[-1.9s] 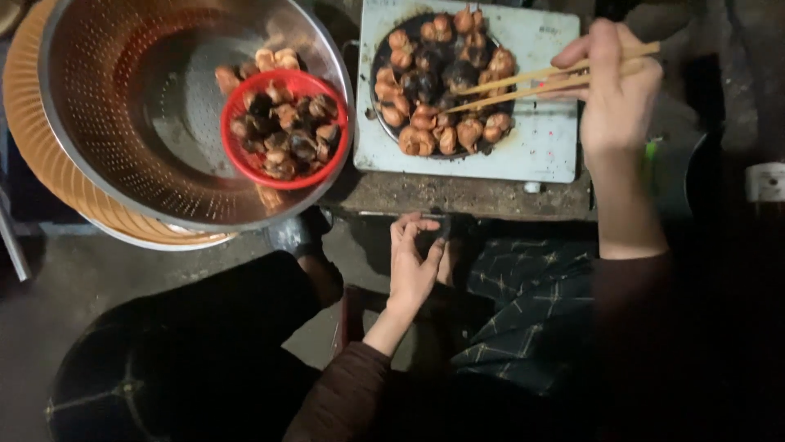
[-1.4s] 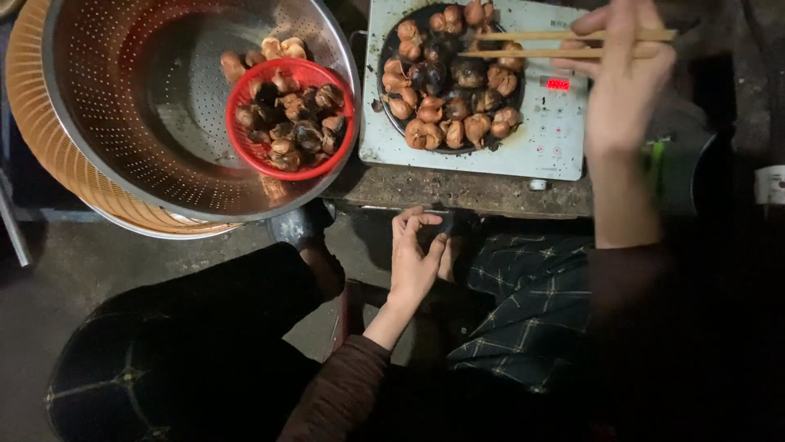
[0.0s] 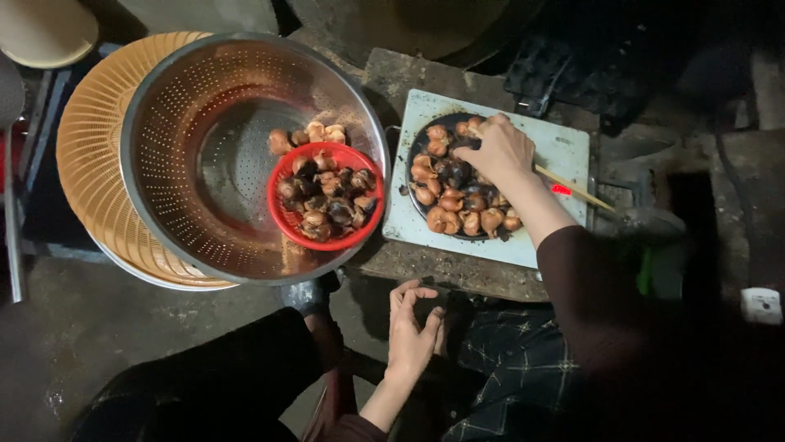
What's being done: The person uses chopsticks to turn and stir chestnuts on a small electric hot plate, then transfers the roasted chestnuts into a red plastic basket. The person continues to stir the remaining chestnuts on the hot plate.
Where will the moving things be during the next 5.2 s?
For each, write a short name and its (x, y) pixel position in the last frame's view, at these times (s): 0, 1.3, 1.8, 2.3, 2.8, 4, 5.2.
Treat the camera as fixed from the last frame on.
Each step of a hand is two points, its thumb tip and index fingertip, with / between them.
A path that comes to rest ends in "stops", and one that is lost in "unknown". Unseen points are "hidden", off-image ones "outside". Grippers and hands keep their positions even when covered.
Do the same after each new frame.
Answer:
pair of wooden chopsticks: (546, 176) (561, 166) (544, 165) (544, 166) (548, 169) (571, 166) (563, 173)
left hand: (433, 313)/(435, 299) (448, 315)/(449, 304) stops
right hand: (454, 149)/(480, 132) (595, 144)/(570, 166) (586, 142)/(557, 154) (587, 145)/(560, 158) (591, 148)/(564, 159) (640, 151)/(600, 167) (632, 161)/(591, 175)

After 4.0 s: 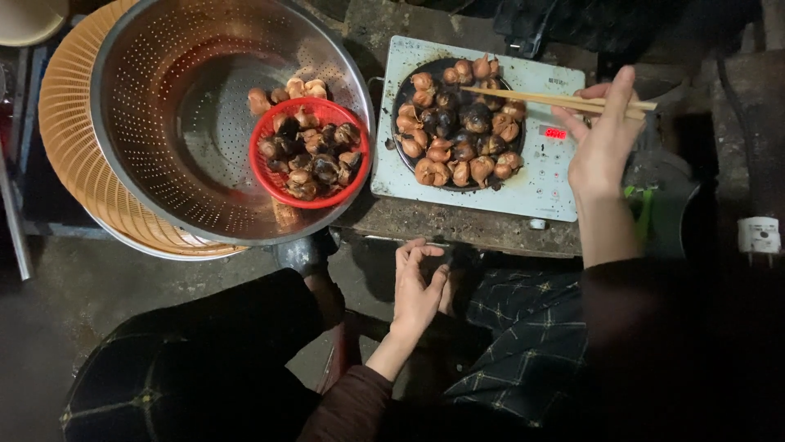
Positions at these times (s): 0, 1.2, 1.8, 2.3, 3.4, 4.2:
pair of wooden chopsticks: (558, 101) (554, 112) (556, 113) (569, 103) (540, 122) (535, 117)
right hand: (630, 75)/(589, 99) (625, 92)/(583, 112) (628, 79)/(582, 98) (646, 70)/(596, 95) (566, 92)/(555, 112) (574, 93)/(562, 101)

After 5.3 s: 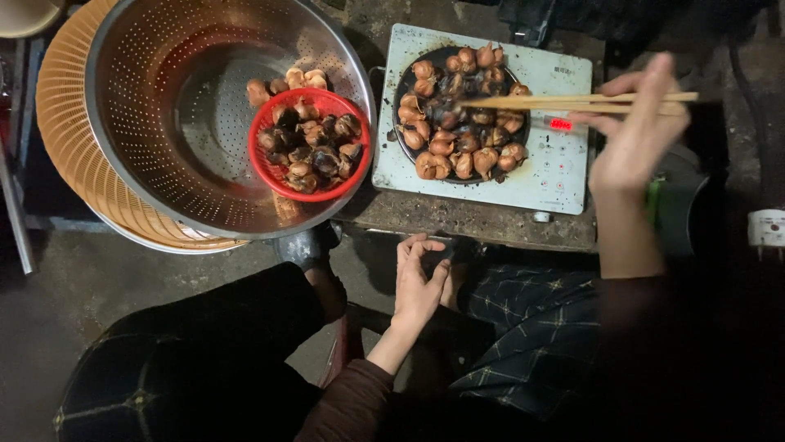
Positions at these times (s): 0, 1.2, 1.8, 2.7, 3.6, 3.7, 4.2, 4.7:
pair of wooden chopsticks: (579, 103) (584, 138) (553, 129) (549, 77) (562, 114) (550, 114) (550, 111) (596, 120)
round brown chestnut: (510, 119) (510, 119) (493, 112) (508, 116) stops
right hand: (663, 67)/(617, 84) (510, 105)/(508, 102) (481, 115)/(487, 104) (515, 53)/(513, 63) (608, 88)/(584, 98) (592, 86)/(572, 98) (599, 84)/(571, 97) (517, 92)/(506, 78)

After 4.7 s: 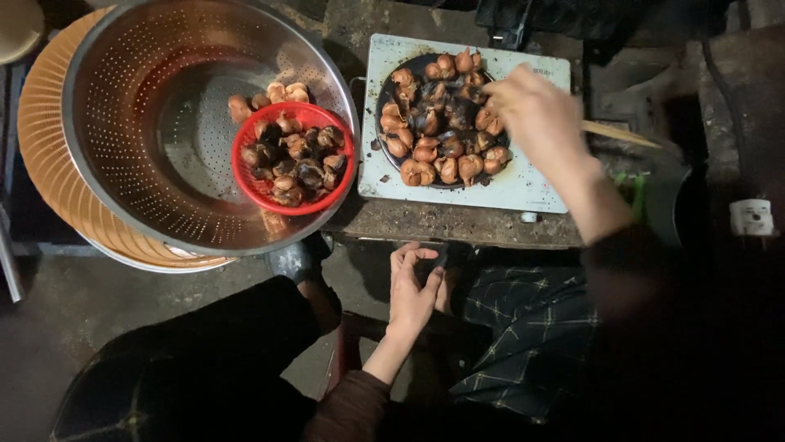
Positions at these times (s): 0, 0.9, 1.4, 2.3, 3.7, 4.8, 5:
pair of wooden chopsticks: (574, 124) (544, 101) (560, 115) (544, 104) (546, 91) (533, 94) (542, 89)
large blackened chestnut: (460, 114) (460, 114) (460, 114) (457, 106) (286, 153) stops
right hand: (495, 99)/(484, 87) (468, 89)/(468, 78) (631, 83)/(582, 99) (601, 63)/(567, 88) (592, 60)/(567, 75) (569, 58)/(544, 80) (580, 56)/(558, 66)

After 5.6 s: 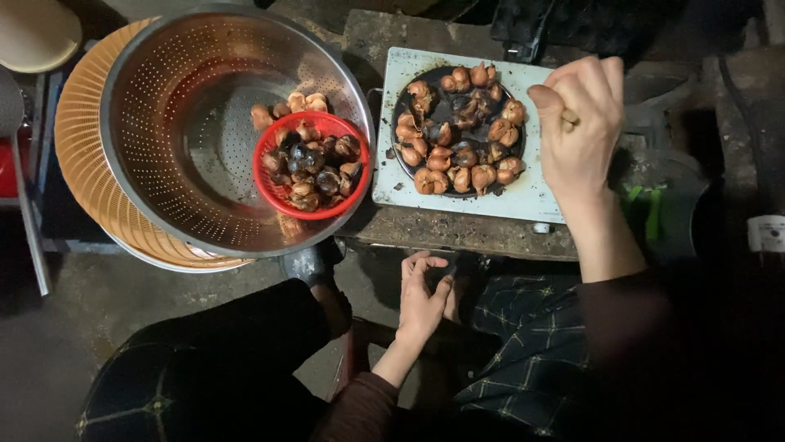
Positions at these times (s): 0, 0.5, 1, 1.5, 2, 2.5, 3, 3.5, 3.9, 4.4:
pair of wooden chopsticks: (568, 118) (548, 108) (572, 85) (557, 94) (535, 79) (519, 88) (583, 100) (556, 128) (568, 117) (537, 130)
brown chestnut with pointed tip: (483, 75) (483, 75) (483, 75) (483, 75) (484, 75) (469, 83) stops
round brown chestnut: (503, 133) (503, 133) (503, 133) (503, 133) (503, 133) (503, 133) (503, 133) (505, 133) (485, 137) (479, 149)
right hand: (536, 94)/(551, 102) (611, 72)/(563, 92) (621, 58)/(585, 73) (584, 63)/(562, 83) (547, 70)/(539, 76) (536, 71)/(524, 85) (636, 51)/(595, 80) (572, 88)/(561, 110) (611, 80)/(586, 97) (565, 95)/(549, 105)

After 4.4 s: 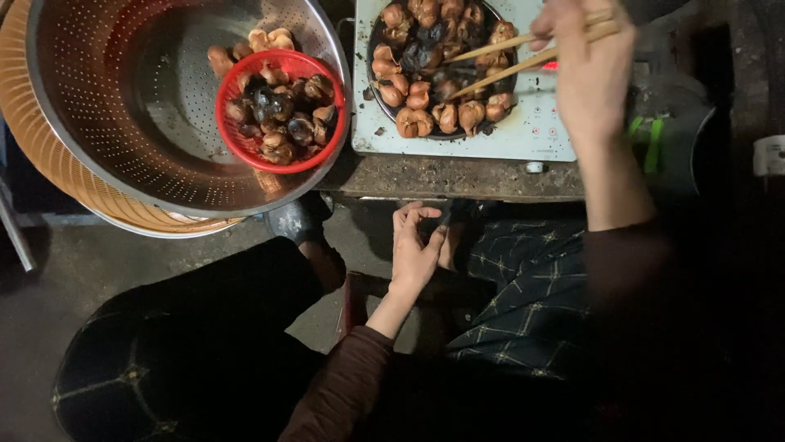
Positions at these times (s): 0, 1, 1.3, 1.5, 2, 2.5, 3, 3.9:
pair of wooden chopsticks: (531, 53) (541, 65) (542, 69) (538, 54) (566, 62) (549, 53) (547, 60) (584, 49)
right hand: (564, 4)/(545, 20) (459, 90)/(452, 66) (459, 91)/(453, 68) (456, 46)/(465, 29) (654, 15)/(600, 37) outside/(574, 25) (635, 26)/(599, 51) outside/(625, 8)

